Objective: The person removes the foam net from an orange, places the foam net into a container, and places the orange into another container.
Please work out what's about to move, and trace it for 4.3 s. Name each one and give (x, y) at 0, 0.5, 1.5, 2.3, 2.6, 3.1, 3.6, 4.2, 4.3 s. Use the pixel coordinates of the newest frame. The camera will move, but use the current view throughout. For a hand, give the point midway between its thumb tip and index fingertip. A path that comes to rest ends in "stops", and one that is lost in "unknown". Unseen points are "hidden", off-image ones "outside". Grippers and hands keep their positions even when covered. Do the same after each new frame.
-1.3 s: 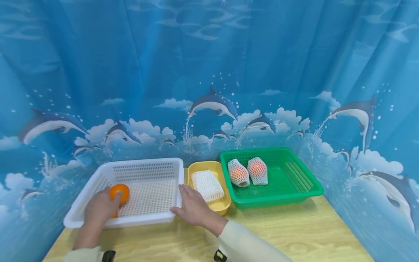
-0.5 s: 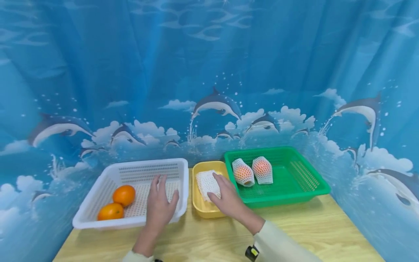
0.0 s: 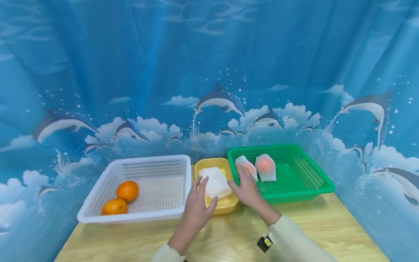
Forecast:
left hand: (211, 187) (229, 189) (249, 191) unknown
right hand: (230, 172) (245, 164) (260, 157) (263, 165) (265, 162) (265, 163) (266, 160) (265, 158) (263, 158)

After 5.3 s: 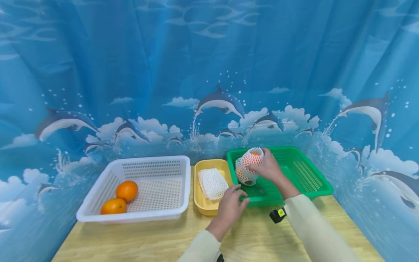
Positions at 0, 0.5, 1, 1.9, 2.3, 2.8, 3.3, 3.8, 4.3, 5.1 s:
orange: (253, 159) (249, 163) (239, 166) (222, 182) (221, 203) (218, 218) (215, 205) (216, 217) (217, 230) (216, 235)
white foam net: (251, 161) (248, 164) (239, 168) (222, 182) (221, 204) (219, 219) (215, 204) (216, 217) (216, 230) (215, 234)
left hand: (248, 198) (240, 187) (226, 168) (219, 182) (220, 204) (218, 216) (207, 196) (216, 215) (218, 226) (216, 233)
right hand: (256, 156) (250, 160) (240, 162) (226, 175) (220, 193) (216, 214) (217, 202) (219, 217) (216, 229) (217, 231)

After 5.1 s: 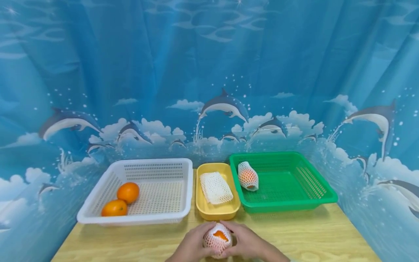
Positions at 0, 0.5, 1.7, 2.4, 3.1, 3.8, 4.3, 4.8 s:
left hand: (218, 238) (215, 236) (215, 234) (215, 235) (217, 232) (215, 234) (215, 230) (220, 233)

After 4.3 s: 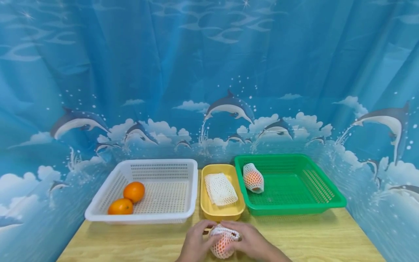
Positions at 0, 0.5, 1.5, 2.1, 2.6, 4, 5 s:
left hand: (219, 232) (224, 234) (220, 233) (225, 238) (217, 237) (215, 239) (220, 237)

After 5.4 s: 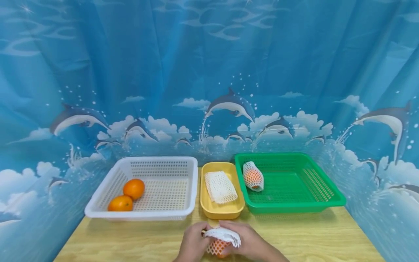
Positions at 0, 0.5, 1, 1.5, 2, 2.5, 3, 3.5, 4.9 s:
white foam net: (222, 238) (226, 235) (226, 236) (226, 236) (229, 236) (233, 236) (231, 227) (233, 218) (218, 189)
left hand: (214, 237) (221, 235) (216, 238) (219, 234) (226, 238) (224, 236) (225, 241) (223, 244) (225, 249)
right hand: (220, 238) (223, 239) (223, 234) (223, 235) (228, 235) (229, 234) (229, 230) (231, 224) (224, 189)

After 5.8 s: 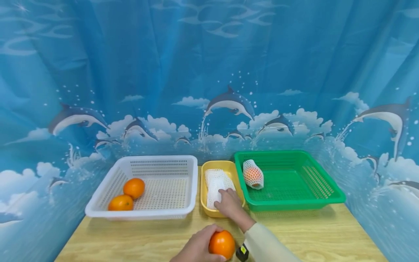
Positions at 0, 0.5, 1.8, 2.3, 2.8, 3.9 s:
right hand: (217, 197) (217, 192) (217, 199) (216, 199) (206, 191) (189, 197)

